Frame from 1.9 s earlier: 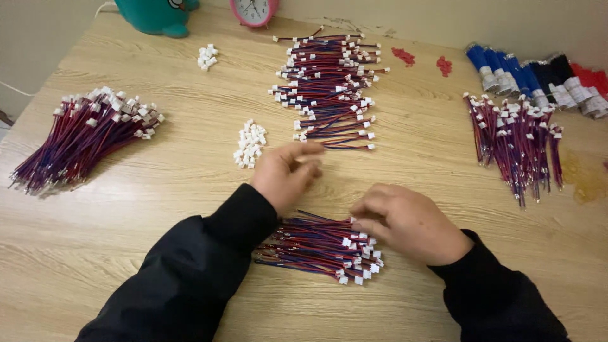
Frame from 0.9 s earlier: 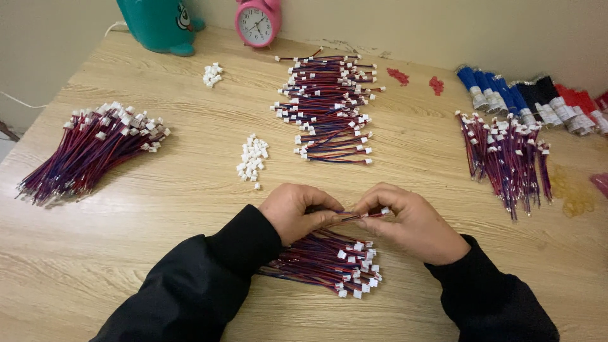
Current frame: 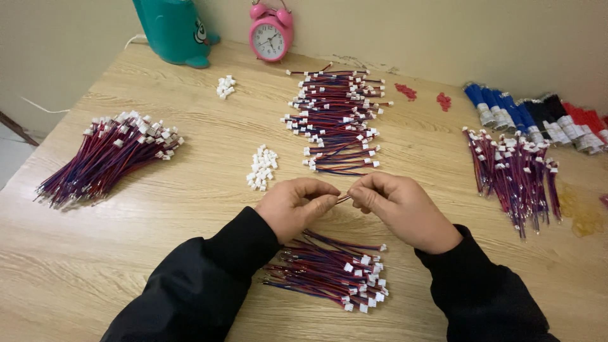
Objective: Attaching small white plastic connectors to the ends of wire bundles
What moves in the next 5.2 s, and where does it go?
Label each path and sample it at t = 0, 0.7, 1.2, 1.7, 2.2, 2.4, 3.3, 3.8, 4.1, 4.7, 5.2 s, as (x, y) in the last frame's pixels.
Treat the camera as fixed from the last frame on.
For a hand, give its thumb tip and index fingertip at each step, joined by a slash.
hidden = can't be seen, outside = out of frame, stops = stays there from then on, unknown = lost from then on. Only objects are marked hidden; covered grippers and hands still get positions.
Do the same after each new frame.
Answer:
red and blue wire pair with white connectors: (344, 199) (333, 193) (341, 194) (346, 177) (323, 194) (330, 185) (329, 178) (330, 179) (330, 179) (324, 186) (330, 194)
left hand: (335, 201)/(338, 193) (311, 173)/(315, 168) (339, 199)/(339, 198) (311, 182)/(309, 188) (317, 197)/(318, 194) (309, 178)/(312, 177) (317, 181)/(316, 181) (315, 180)/(316, 177) (316, 178)/(316, 177) (315, 182)/(318, 179) (258, 147)/(259, 141)
right hand: (354, 188)/(349, 193) (364, 177)/(358, 183) (346, 187)/(342, 194) (387, 165)/(391, 185) (326, 192)/(326, 191) (333, 184)/(331, 187) (335, 178)/(331, 177) (338, 182)/(336, 181) (336, 182)/(334, 180) (330, 185)/(325, 187) (328, 193)/(325, 195)

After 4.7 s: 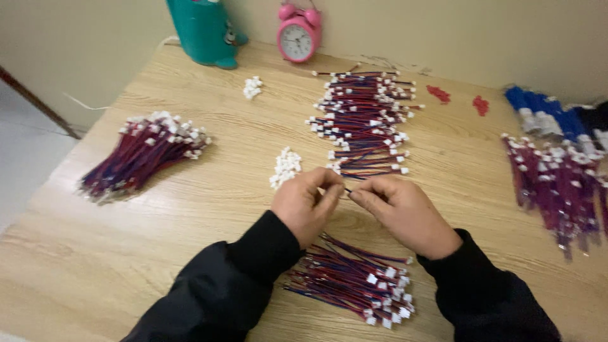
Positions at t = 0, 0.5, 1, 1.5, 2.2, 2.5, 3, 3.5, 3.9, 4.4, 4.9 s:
red and blue wire pair with white connectors: (349, 192) (354, 200) (352, 205) (357, 201) (354, 195) stops
small white plastic connector: hidden (292, 202) hidden hidden (340, 189) (340, 191) (345, 196) (344, 193) stops
left hand: (339, 187)/(342, 185) (282, 150)/(284, 143) (293, 202)/(294, 193) (313, 200)/(307, 195) (337, 187)/(339, 181) (334, 188)/(337, 181) (341, 194)/(343, 192) (338, 188)/(342, 193) (340, 189)/(342, 190) (335, 186)/(340, 183) (336, 189)/(342, 185)
right hand: (355, 192)/(349, 193) (353, 199)/(349, 201) (352, 203)/(346, 205) (356, 200)/(349, 203) (356, 194)/(352, 199) (356, 196)/(353, 200) (357, 197)/(351, 199) (357, 195)/(353, 196) (360, 194)/(356, 195) stops

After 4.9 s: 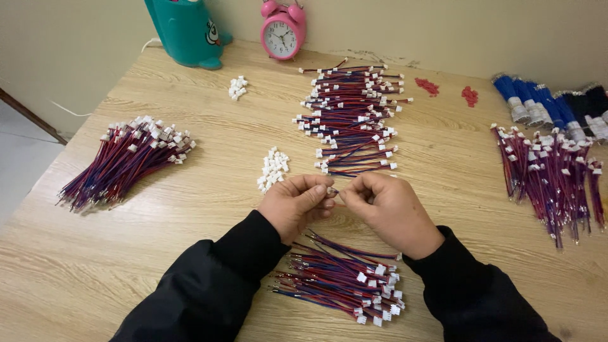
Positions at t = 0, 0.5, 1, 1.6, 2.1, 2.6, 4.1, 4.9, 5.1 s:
red and blue wire pair with white connectors: (342, 194) (340, 196) (341, 196) (340, 195) (342, 196) (346, 185) (339, 176) stops
small white plastic connector: (331, 191) (334, 193) (335, 193) (334, 192) (336, 187) (338, 181) (324, 171) stops
left hand: (325, 189)/(331, 184) (328, 191)/(332, 185) (330, 192)/(332, 188) (331, 192)/(332, 188) (334, 192)/(336, 188) (332, 180)/(335, 175) (320, 175)/(319, 164) (321, 177)/(320, 165) (324, 179)/(322, 167)
right hand: (345, 195)/(346, 197) (344, 198)/(345, 199) (343, 196)/(343, 196) (343, 197)/(342, 197) (345, 195)/(342, 197) (348, 185)/(346, 188) (338, 183)/(339, 183) stops

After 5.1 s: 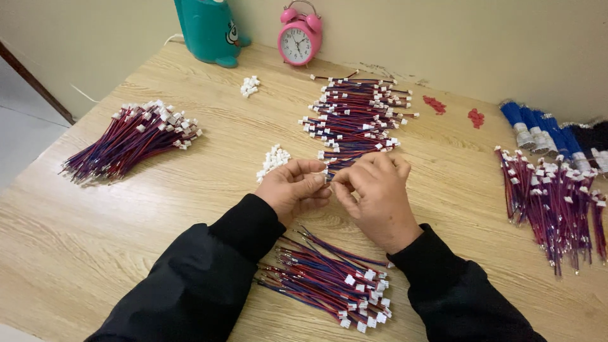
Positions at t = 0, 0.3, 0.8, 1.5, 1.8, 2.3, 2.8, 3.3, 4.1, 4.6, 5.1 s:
red and blue wire pair with white connectors: (342, 178) (340, 173) (357, 184) (357, 183) (357, 183) hidden hidden hidden hidden hidden hidden
red and blue wire pair with white connectors: (345, 254) (345, 254) (345, 254) (350, 199) (362, 189) (334, 185) (337, 181) (336, 180) (337, 187) stops
left hand: (323, 179)/(322, 168) (325, 175)/(324, 165) (326, 177)/(331, 164) (363, 203)/(363, 198) (330, 187)/(334, 184) (330, 193)/(331, 187) (326, 184)/(326, 177) (325, 178)/(326, 178) (300, 156)/(302, 152) (287, 170)/(284, 163) (289, 177)/(289, 166)
right hand: (334, 182)/(335, 183) (339, 183)/(338, 181) (388, 274)/(383, 263) (373, 207)/(369, 204) (399, 201)/(393, 193) (338, 191)/(334, 184) (347, 180)/(344, 186) (345, 173)/(342, 180) (335, 183)/(332, 184) (334, 189)/(332, 191) (337, 191)/(334, 193)

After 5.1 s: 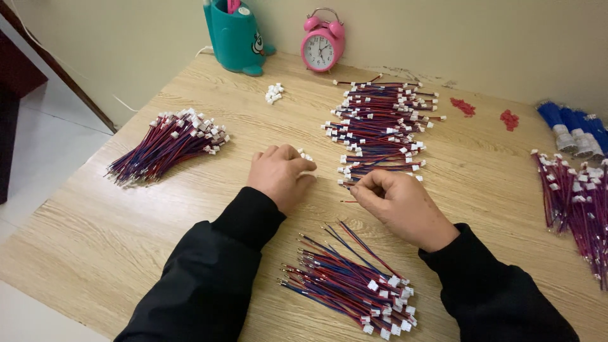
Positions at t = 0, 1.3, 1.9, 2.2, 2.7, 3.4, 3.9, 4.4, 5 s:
red and blue wire pair with white connectors: (357, 194) (360, 189) (360, 190) (359, 191) (359, 190) (359, 188) (358, 182) (354, 182) (358, 179)
left hand: (312, 180)/(312, 169) (342, 178)/(346, 174) (345, 181)/(349, 177) (345, 184)/(347, 178) (348, 185)/(350, 178) (350, 188)/(353, 180) (347, 180)/(349, 175) (342, 174)/(344, 173) (340, 177)/(340, 167)
right hand: (359, 194)/(356, 196) (360, 186)/(357, 187) (359, 188)/(359, 189) (359, 193)/(361, 193) (361, 187)/(358, 190) (361, 189)/(359, 191) (359, 185)/(354, 177) (353, 186)/(353, 187) (361, 181)/(362, 185)

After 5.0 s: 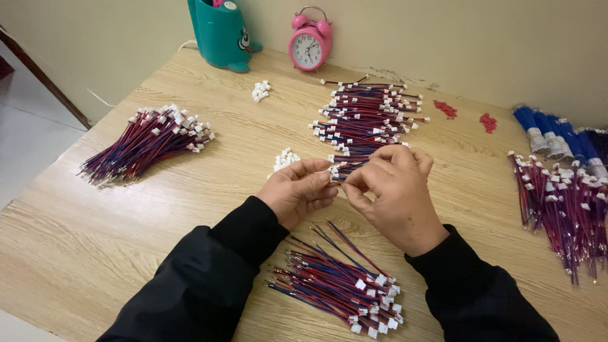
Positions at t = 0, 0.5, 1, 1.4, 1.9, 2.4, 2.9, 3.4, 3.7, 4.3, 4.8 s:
red and blue wire pair with white connectors: (347, 180) (347, 180) (348, 180) (353, 178) (364, 195) (364, 195) (364, 195) hidden hidden hidden hidden
red and blue wire pair with one white connector: (355, 248) (355, 248) (355, 248) (355, 248) (355, 248) (367, 256) (362, 219) (343, 195) (332, 187) (363, 183) (341, 189)
pile of wires with white connectors on both ends: (368, 127) (368, 127) (368, 127) (368, 127) (368, 127) (368, 127) (368, 127) (366, 121) (365, 110) (366, 116) (366, 116)
left hand: (328, 177)/(328, 167) (329, 178)/(328, 168) (333, 181)/(331, 170) (335, 179)/(334, 169) (357, 214)/(363, 201) (361, 250)/(358, 241) (364, 219)/(364, 219) (343, 199)/(344, 194) (336, 191)/(337, 189) (325, 187)/(329, 183) (338, 191)/(341, 188)
right hand: (350, 182)/(350, 186) (351, 179)/(351, 187) (347, 179)/(350, 186) (349, 184)/(352, 176) (388, 275)/(383, 266) (386, 272)/(388, 269) (376, 224)/(382, 228) (360, 164)/(362, 159) (356, 148)/(358, 141) (398, 175)/(395, 178) (346, 191)/(343, 191)

